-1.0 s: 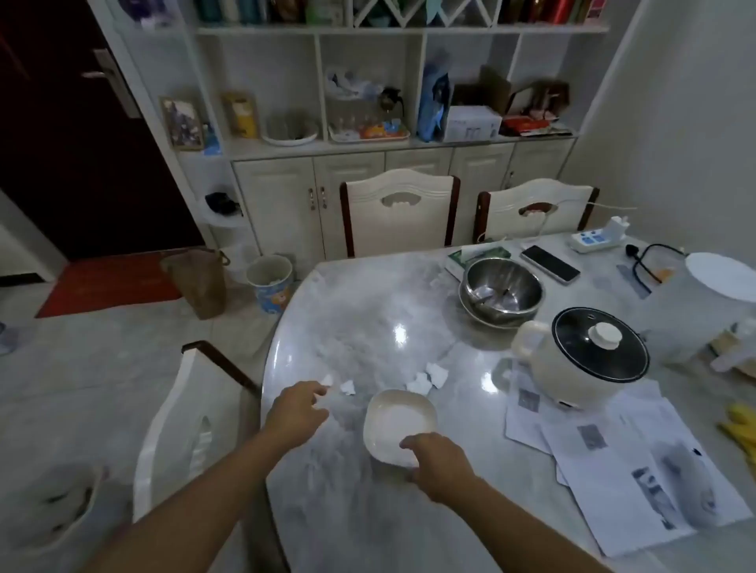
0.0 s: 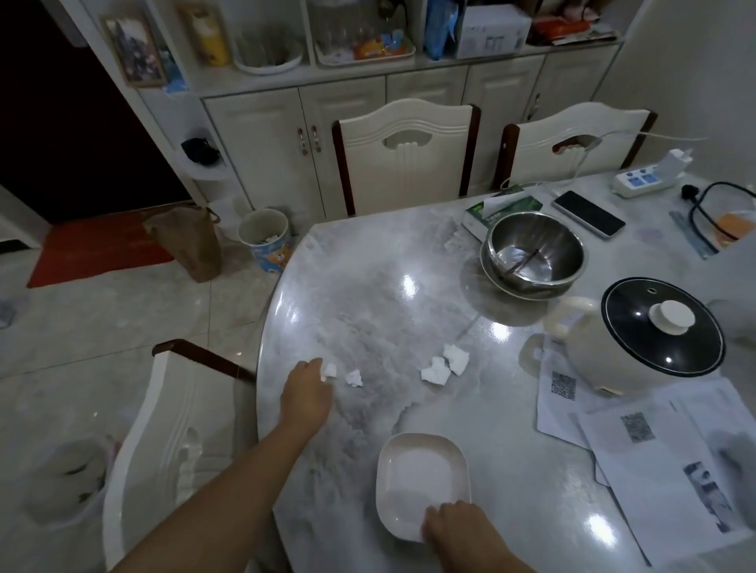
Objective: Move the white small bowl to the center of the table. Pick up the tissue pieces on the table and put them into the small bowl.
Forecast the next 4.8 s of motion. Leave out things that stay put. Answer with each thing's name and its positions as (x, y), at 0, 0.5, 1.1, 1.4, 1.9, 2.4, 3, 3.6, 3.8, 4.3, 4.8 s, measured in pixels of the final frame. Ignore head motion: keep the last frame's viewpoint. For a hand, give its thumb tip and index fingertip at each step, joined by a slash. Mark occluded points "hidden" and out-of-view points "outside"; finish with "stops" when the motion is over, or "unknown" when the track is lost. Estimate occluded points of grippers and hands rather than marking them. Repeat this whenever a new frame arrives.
tiny white tissue scrap: (330, 370) (330, 370) (330, 370) (330, 370) (330, 370) (330, 370) (338, 389) hidden hidden hidden hidden
small white tissue piece: (353, 378) (353, 378) (353, 378) (353, 378) (353, 378) (353, 378) (353, 378) (357, 377) (358, 378) (390, 408) hidden
large white tissue piece: (436, 372) (436, 372) (426, 379) (435, 405) (429, 505) stops
large white tissue piece: (456, 359) (456, 359) (456, 359) (456, 359) (456, 359) (456, 359) (456, 359) (455, 357) (455, 359) (456, 396) (439, 477)
left hand: (327, 380)/(321, 367) (328, 369)/(332, 371) (336, 392)/(340, 390) (390, 439)/(386, 424) (358, 421)/(370, 413) (304, 416)/(299, 403) (334, 401)/(335, 405) (357, 381)/(357, 380) (356, 382)/(359, 377) (388, 412)/(392, 412) (387, 473)/(399, 456)
right hand: outside/(466, 553) (417, 472)/(414, 460) (436, 378)/(430, 379) (441, 408)/(437, 407) (437, 499)/(433, 478) (465, 411)/(460, 395) (462, 372)/(460, 359) (456, 364)/(452, 343) (458, 364)/(454, 353) (459, 399)/(460, 400) (460, 482)/(449, 470)

